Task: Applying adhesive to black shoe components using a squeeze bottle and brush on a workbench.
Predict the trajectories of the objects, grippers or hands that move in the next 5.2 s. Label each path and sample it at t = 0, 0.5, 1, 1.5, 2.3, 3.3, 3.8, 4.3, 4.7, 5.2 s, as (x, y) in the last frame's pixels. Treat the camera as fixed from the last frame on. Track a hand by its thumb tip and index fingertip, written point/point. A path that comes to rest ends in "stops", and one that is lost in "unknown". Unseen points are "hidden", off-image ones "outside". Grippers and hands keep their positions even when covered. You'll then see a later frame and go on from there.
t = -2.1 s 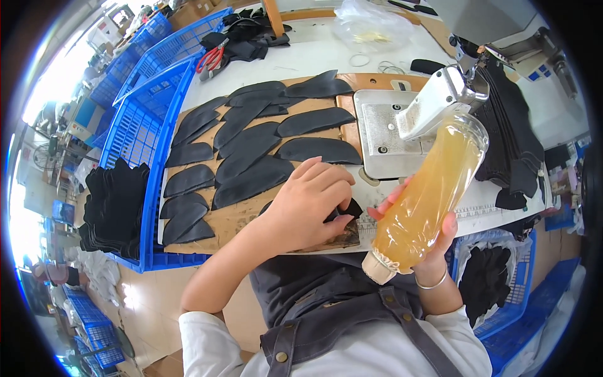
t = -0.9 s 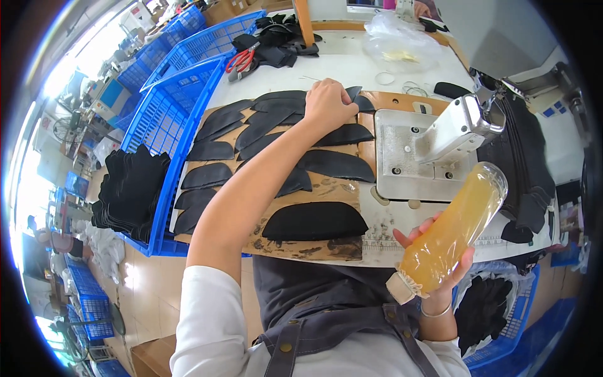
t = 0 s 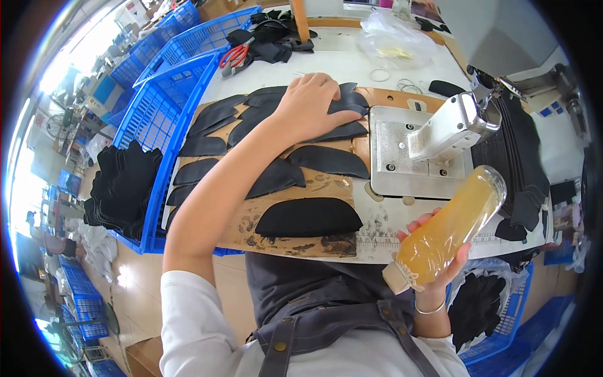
clear bottle of yellow adhesive: (449, 229) (392, 192) (278, 152) (426, 165) (479, 203) (454, 217) (415, 216) (423, 219) (451, 230) (449, 228)
curved black shoe piece: (309, 217) (309, 217) (309, 217) (309, 217) (309, 217) (339, 215) (315, 208) (236, 113) (334, 128) (346, 139)
left hand: (350, 117)/(329, 102) (273, 234)/(266, 224) (276, 237)/(269, 231) (274, 235)/(267, 230) (273, 238)/(257, 225) (341, 236)/(339, 213) (319, 208)/(309, 200) (248, 118)/(236, 115) (343, 122)/(332, 120) (342, 146)/(339, 124)
right hand: (472, 245)/(436, 209) (353, 238)/(370, 161) (248, 227)/(248, 186) (373, 203)/(403, 163) (421, 215)/(451, 184) (469, 235)/(438, 196) (435, 245)/(388, 204) (444, 246)/(400, 203) (471, 255)/(434, 211) (470, 250)/(431, 210)

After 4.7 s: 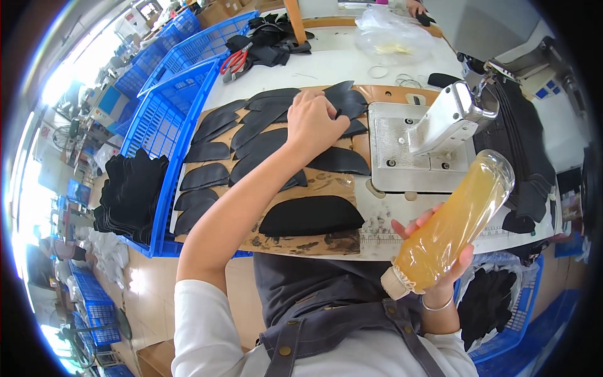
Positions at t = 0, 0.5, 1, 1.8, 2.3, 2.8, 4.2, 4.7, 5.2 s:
clear bottle of yellow adhesive: (452, 224) (450, 222) (445, 225) (442, 218) (422, 210) (420, 209) (315, 140) (316, 156) (456, 168)
curved black shoe piece: (332, 127) (345, 138) (332, 145) (327, 148) stops
left hand: (340, 121)/(329, 120) (341, 145)/(336, 124) (330, 124)/(339, 113) (284, 230)/(278, 197) (288, 242)/(283, 218) (283, 240)/(271, 224) (280, 239)/(271, 232) (279, 238)/(270, 231) (274, 238)/(262, 233)
right hand: (474, 250)/(434, 206) (473, 244)/(432, 204) (468, 245)/(429, 206) (469, 236)/(429, 199) (452, 215)/(413, 196) (448, 215)/(411, 192) (280, 220)/(278, 175) (268, 223)/(286, 166) (404, 209)/(430, 172)

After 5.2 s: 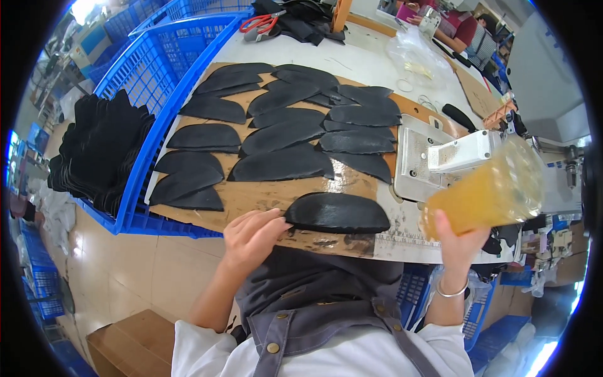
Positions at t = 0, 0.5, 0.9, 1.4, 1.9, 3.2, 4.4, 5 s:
clear bottle of yellow adhesive: (482, 193) (444, 226) (439, 222) stops
curved black shoe piece: (336, 212) (336, 212) (336, 212) (336, 212) (334, 219) (313, 174) (351, 178) (351, 175)
left hand: (287, 228)/(280, 221) (355, 241)/(362, 184) (362, 244)/(374, 202) (360, 245)/(374, 209) (366, 242)/(377, 217) (315, 191)/(310, 189) (364, 189)/(359, 181) (354, 191)/(355, 174)
right hand: (436, 217)/(457, 190) (468, 236)/(445, 205) (461, 230)/(434, 204) (459, 232)/(433, 204) stops

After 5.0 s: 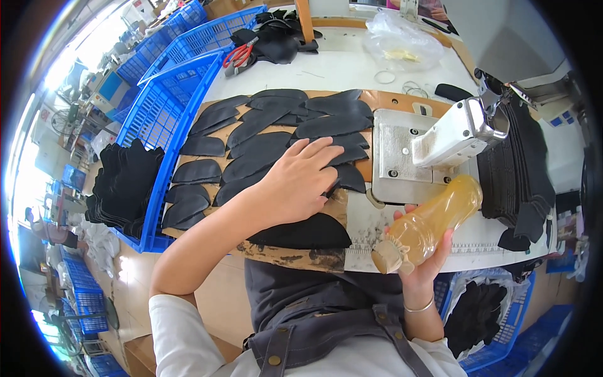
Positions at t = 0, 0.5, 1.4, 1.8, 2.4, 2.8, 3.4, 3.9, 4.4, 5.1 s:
clear bottle of yellow adhesive: (429, 224) (428, 225) (434, 223) (438, 223) (438, 223) (438, 224) (437, 227) (281, 177) (275, 158) (259, 166)
curved black shoe piece: (325, 187) (337, 193) (322, 189) stops
left hand: (326, 202)/(320, 186) (327, 198)/(324, 176) (234, 234)/(227, 245) (216, 254)/(233, 267) (215, 237)/(229, 264) (228, 249)/(236, 264) (228, 252)/(233, 251) (260, 244)/(254, 238) stops

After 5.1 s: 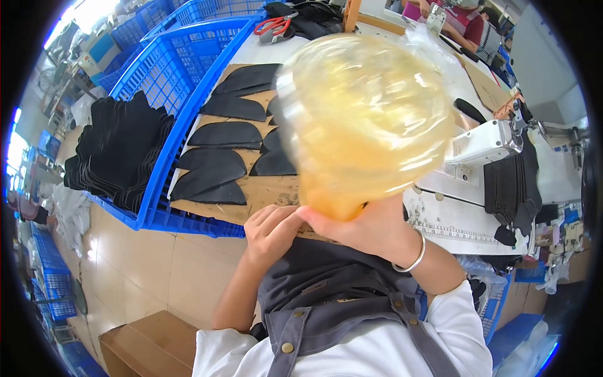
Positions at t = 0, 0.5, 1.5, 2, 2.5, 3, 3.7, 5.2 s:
clear bottle of yellow adhesive: (358, 132) (495, 208) (456, 211) stops
curved black shoe piece: (344, 210) (344, 210) (340, 214) (345, 207) (205, 70) (264, 61) (292, 95) (306, 96)
left hand: (299, 221)/(302, 213) (312, 226)/(295, 209) (384, 230)/(396, 203) (372, 207)/(364, 198) (212, 54)/(197, 68) (278, 64)/(267, 62) (312, 109)/(306, 100) (316, 114)/(304, 81)
right hand: (312, 210)/(333, 166) (481, 216)/(485, 189) (477, 216)/(453, 192) stops

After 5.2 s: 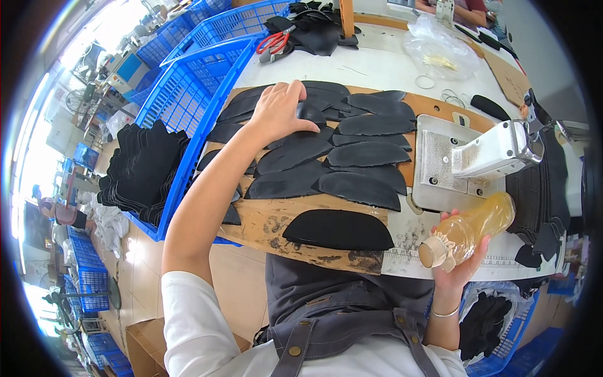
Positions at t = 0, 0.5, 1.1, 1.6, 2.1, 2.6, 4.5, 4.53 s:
clear bottle of yellow adhesive: (468, 230) (468, 229) (468, 230) (472, 234) (366, 184) (330, 154) (464, 229) (464, 230)
curved black shoe piece: (307, 113) (306, 116) (305, 120) (298, 123) stops
left hand: (316, 131)/(301, 99) (317, 135)/(302, 93) (318, 133)/(303, 96) (297, 232)/(298, 214) (304, 240)/(290, 237) (298, 241)/(293, 236) (366, 260)/(375, 215) (366, 261)/(375, 215)
right hand: (489, 238)/(466, 211) (489, 238)/(465, 211) (489, 237)/(465, 211) (491, 247)/(470, 212) (318, 234)/(354, 151) (280, 226)/(295, 189) (489, 238)/(463, 209) (489, 238)/(462, 209)

